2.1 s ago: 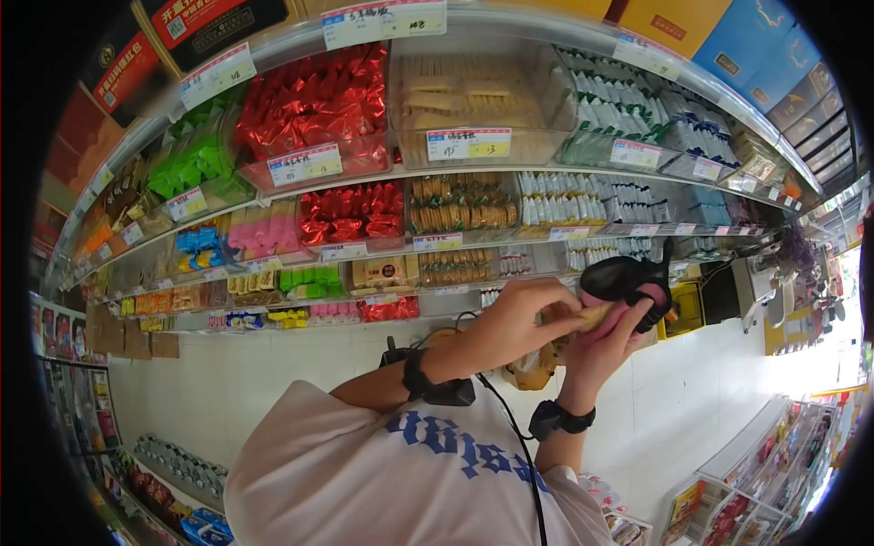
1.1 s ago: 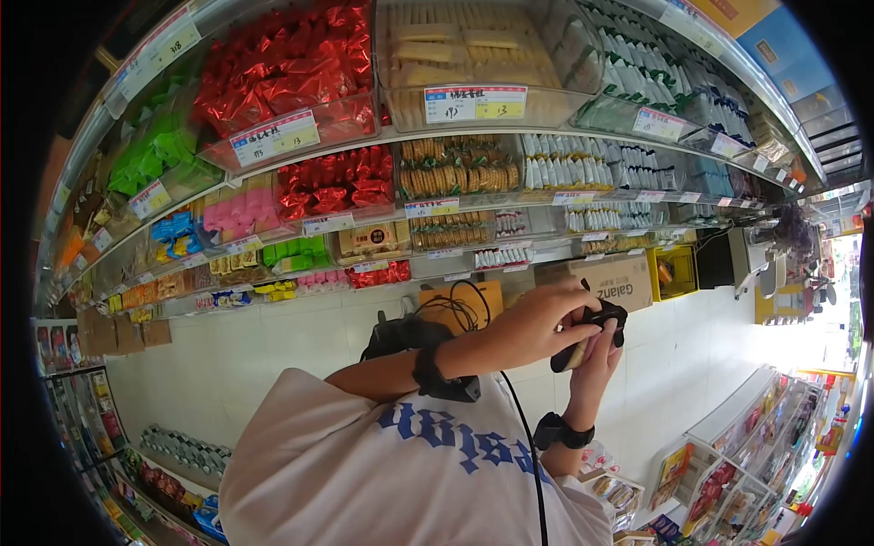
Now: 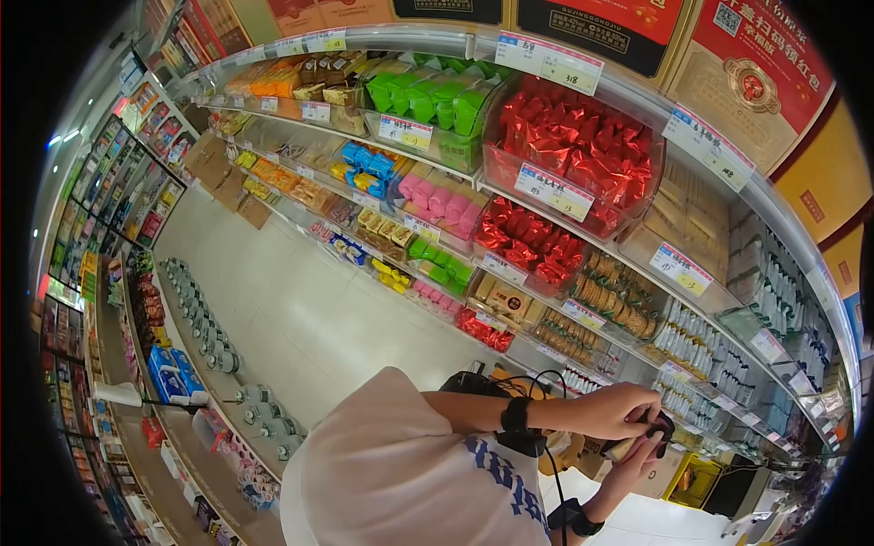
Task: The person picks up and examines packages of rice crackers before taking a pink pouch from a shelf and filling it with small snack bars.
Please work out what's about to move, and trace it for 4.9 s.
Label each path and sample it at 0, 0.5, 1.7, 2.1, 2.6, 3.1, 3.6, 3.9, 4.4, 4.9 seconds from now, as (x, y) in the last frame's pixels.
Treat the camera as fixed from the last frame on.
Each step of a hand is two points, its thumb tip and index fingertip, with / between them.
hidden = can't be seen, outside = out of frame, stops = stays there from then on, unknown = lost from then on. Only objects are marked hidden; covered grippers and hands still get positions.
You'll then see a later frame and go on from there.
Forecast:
pink and black cloth pouch: (653, 434) (647, 446) (611, 407) (631, 418) (636, 390) (621, 369) (641, 431) (641, 457) (705, 440) (721, 404)
clear-wrapped yellow cracker packet: (625, 446) (640, 439) (612, 377) (621, 389) (630, 380) hidden hidden hidden hidden hidden
clear-wrapped yellow cracker packet: hidden hidden (702, 261) (702, 261) (702, 261) (702, 261) (710, 253) (715, 248) (756, 335) (687, 404)
left hand: (645, 433)/(646, 420) (655, 433)/(657, 424) (617, 357)/(620, 359) (618, 367)/(618, 365) (609, 357)/(606, 357) (563, 343)/(564, 339) (728, 269)/(727, 258) (711, 270)/(708, 248) (750, 345)/(764, 324) (686, 416)/(707, 400)
right hand: (656, 438)/(654, 426) (625, 447)/(652, 430) (595, 392)/(608, 382) (621, 413)/(627, 404) (627, 385)/(625, 391) (614, 361)/(611, 365) (644, 429)/(646, 424) (646, 457)/(649, 456) (704, 454)/(711, 442) (735, 410)/(730, 396)

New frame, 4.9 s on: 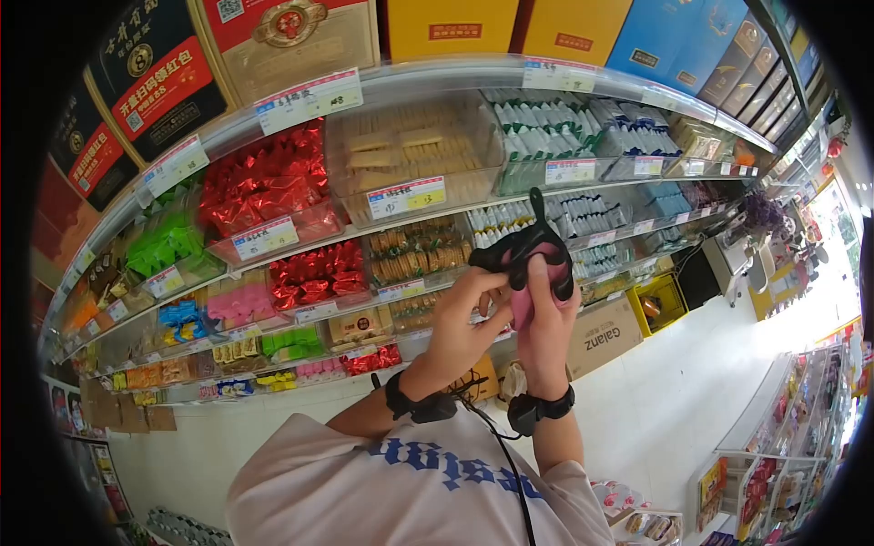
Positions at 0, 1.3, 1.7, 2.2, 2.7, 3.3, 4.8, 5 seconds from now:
pink and black cloth pouch: (526, 266) (505, 307) (510, 313) (533, 294) (528, 309) (508, 300) (543, 331) (540, 327)
clear-wrapped yellow cracker packet: (500, 293) (483, 282) (491, 285) (504, 277) (503, 275) (493, 302) hidden hidden
clear-wrapped yellow cracker packet: (377, 180) (377, 180) (377, 180) (377, 180) (377, 180) (377, 180) hidden (397, 177)
left hand: (510, 303)/(510, 275) (492, 283)/(495, 269) (485, 284)/(487, 274) (517, 313)/(527, 296) (505, 300)/(512, 283) (411, 299)/(415, 289) (417, 183)/(392, 192) (410, 182)/(396, 176)
right hand: (546, 258)/(530, 252) (485, 304)/(502, 301) (499, 314)/(503, 310) (544, 286)/(524, 288) (513, 304)/(510, 298) (495, 304)/(497, 306) (540, 330)/(542, 319) (542, 324)/(541, 316)

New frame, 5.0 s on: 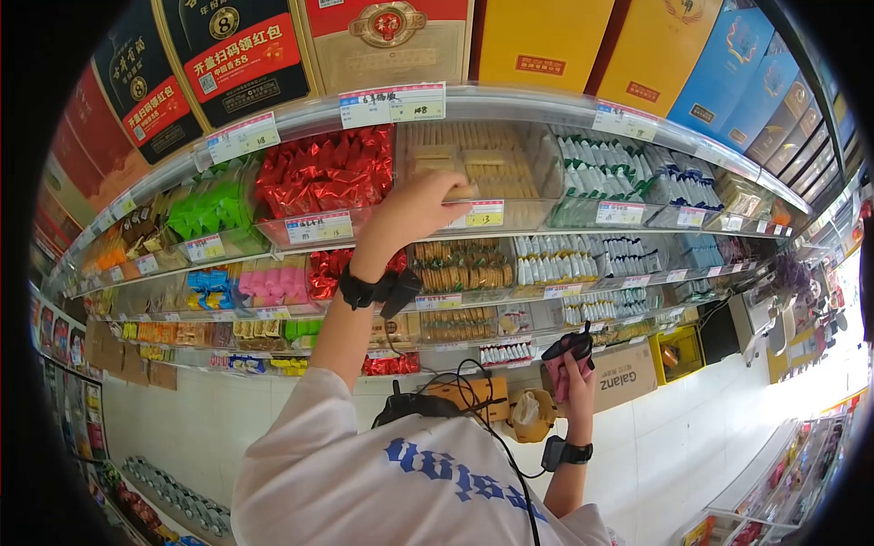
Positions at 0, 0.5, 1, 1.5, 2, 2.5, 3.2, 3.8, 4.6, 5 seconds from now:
pink and black cloth pouch: (567, 359) (572, 302) (589, 313) (565, 332) (551, 339) (554, 333) (481, 339) (548, 326) (536, 330) (551, 325)
clear-wrapped yellow cracker packet: (460, 192) (558, 302) (574, 315) (558, 315) (534, 313) (491, 295) (459, 327) (534, 327) hidden hidden
clear-wrapped yellow cracker packet: (434, 170) (434, 170) (434, 170) (434, 170) (434, 170) (434, 170) (434, 170) (434, 170) (449, 172) (457, 173)
left hand: (473, 201)/(459, 192) (553, 322)/(568, 294) (548, 338)/(555, 300) (552, 324)/(552, 308) (534, 307)/(539, 302) (482, 271)/(487, 268) (465, 303)/(471, 299) (462, 287)/(466, 286) (460, 167)/(454, 160) (449, 172)/(444, 162)
right hand: (569, 356)/(570, 348) (577, 312)/(563, 293) (607, 305)/(598, 288) (567, 323)/(553, 319) (529, 342)/(539, 323) (548, 330)/(548, 316) (454, 335)/(464, 319) (535, 331)/(542, 330) (528, 325)/(530, 327) (545, 323)/(546, 317)

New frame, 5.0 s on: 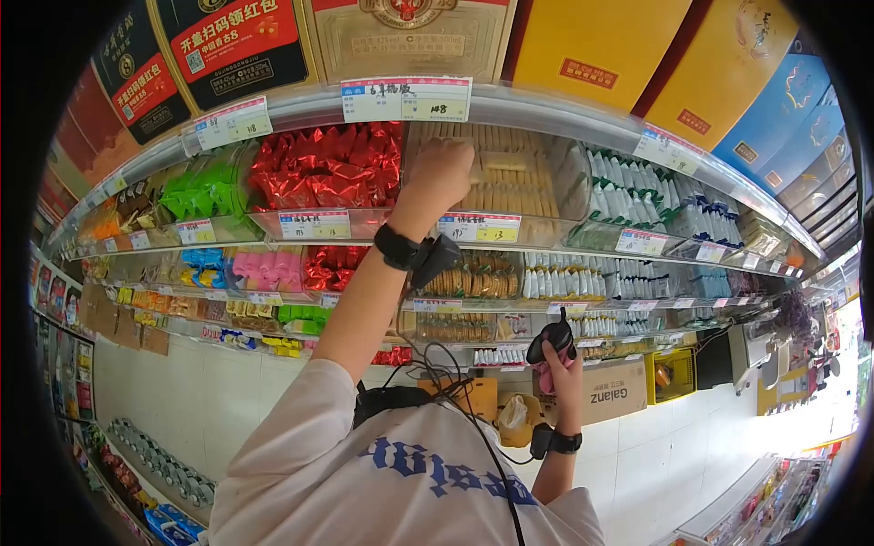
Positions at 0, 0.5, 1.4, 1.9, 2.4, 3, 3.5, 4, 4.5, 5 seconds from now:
pink and black cloth pouch: (552, 347) (572, 287) (522, 316) (501, 322) (514, 329) (565, 331) (543, 352) (568, 348) (522, 327) (525, 351)
clear-wrapped yellow cracker packet: (472, 176) (567, 284) (521, 300) (482, 306) (489, 316) (518, 309) (513, 303) (546, 336) (507, 327) hidden
left hand: (464, 174)/(460, 163) (536, 313)/(566, 269) (490, 306)/(494, 272) (479, 293)/(481, 285) (486, 295)/(485, 288) (505, 284)/(504, 281) (507, 297)/(504, 276) (485, 305)/(487, 289) (437, 319)/(439, 315) (539, 216)/(544, 204)
right hand: (546, 345)/(547, 337) (562, 312)/(570, 288) (516, 308)/(513, 302) (477, 331)/(484, 317) (488, 343)/(491, 317) (547, 338)/(545, 323) (534, 348)/(533, 337) (547, 357)/(549, 346) (511, 326)/(518, 334) (522, 343)/(520, 349)

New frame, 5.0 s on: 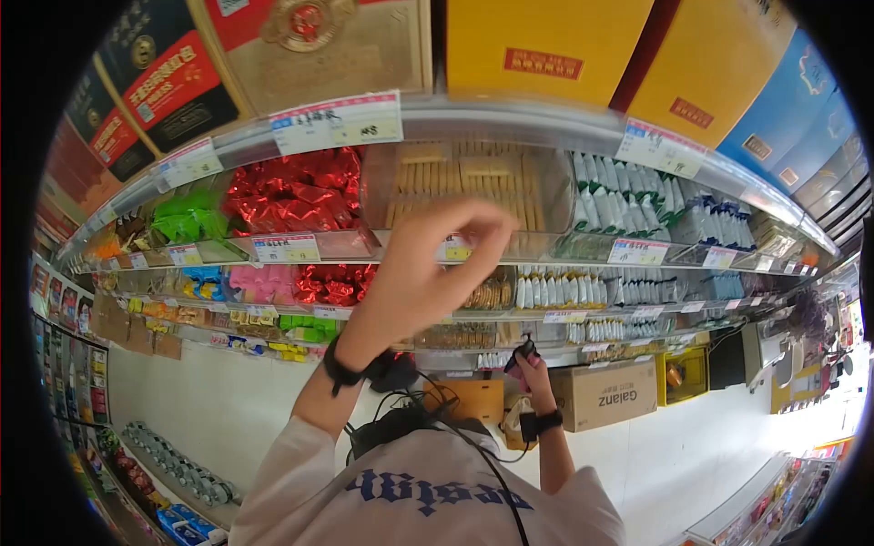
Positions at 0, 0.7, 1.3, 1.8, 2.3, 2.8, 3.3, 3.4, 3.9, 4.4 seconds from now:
pink and black cloth pouch: (523, 360) (552, 369) (547, 330) (530, 332) (504, 360) (507, 364) (517, 374) (537, 357) (556, 368) (530, 336)
clear-wrapped yellow cracker packet: (486, 167) (495, 170) (509, 338) (539, 312) (488, 327) (488, 321) (497, 342) (497, 341) (528, 382) hidden
left hand: (497, 241)/(506, 225) (481, 196)/(482, 166) (508, 361)/(523, 324) (493, 355)/(511, 316) (480, 318)/(485, 302) (484, 318)/(486, 302) (497, 338)/(505, 319) (499, 342)/(506, 321) (500, 352)/(505, 319) (400, 288)/(401, 273)
right hand: (519, 351)/(518, 358) (546, 368)/(540, 367) (562, 320)/(541, 305) (527, 323)/(518, 308) (477, 357)/(482, 343) (479, 358)/(480, 349) (495, 365)/(495, 353) (514, 360)/(511, 352) (539, 357)/(536, 355) (527, 327)/(526, 338)

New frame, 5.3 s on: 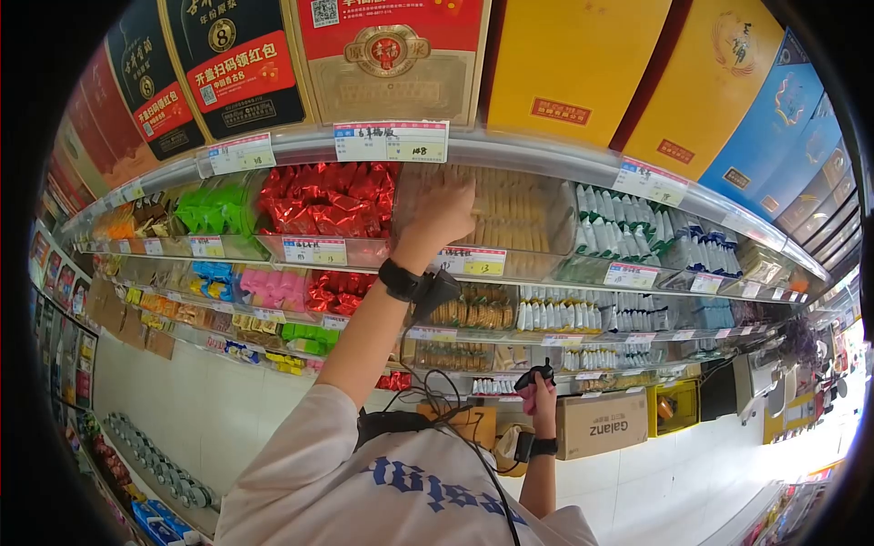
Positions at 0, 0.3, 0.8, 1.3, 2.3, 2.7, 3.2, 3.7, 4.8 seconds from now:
pink and black cloth pouch: (535, 386) (544, 387) (563, 343) (565, 345) (515, 371) (510, 364) (527, 352) (533, 357) (582, 366)
clear-wrapped yellow cracker packet: hidden (483, 198) (540, 337) (540, 340) (488, 359) (490, 354) (502, 368) (504, 343) (514, 343)
left hand: (472, 209)/(467, 186) (477, 210)/(477, 184) (539, 352)/(545, 318) (520, 366)/(536, 329) (503, 333)/(510, 315) (505, 334)/(514, 318) (508, 347)/(513, 340) (495, 321)/(500, 312) (505, 334)/(510, 324)
right hand: (537, 373)/(532, 376) (544, 377)/(541, 378) (562, 347)/(554, 326) (569, 334)/(563, 317) (520, 369)/(507, 350) (501, 370)/(498, 363) (511, 355)/(515, 349) (508, 369)/(518, 352) (583, 357)/(580, 351)

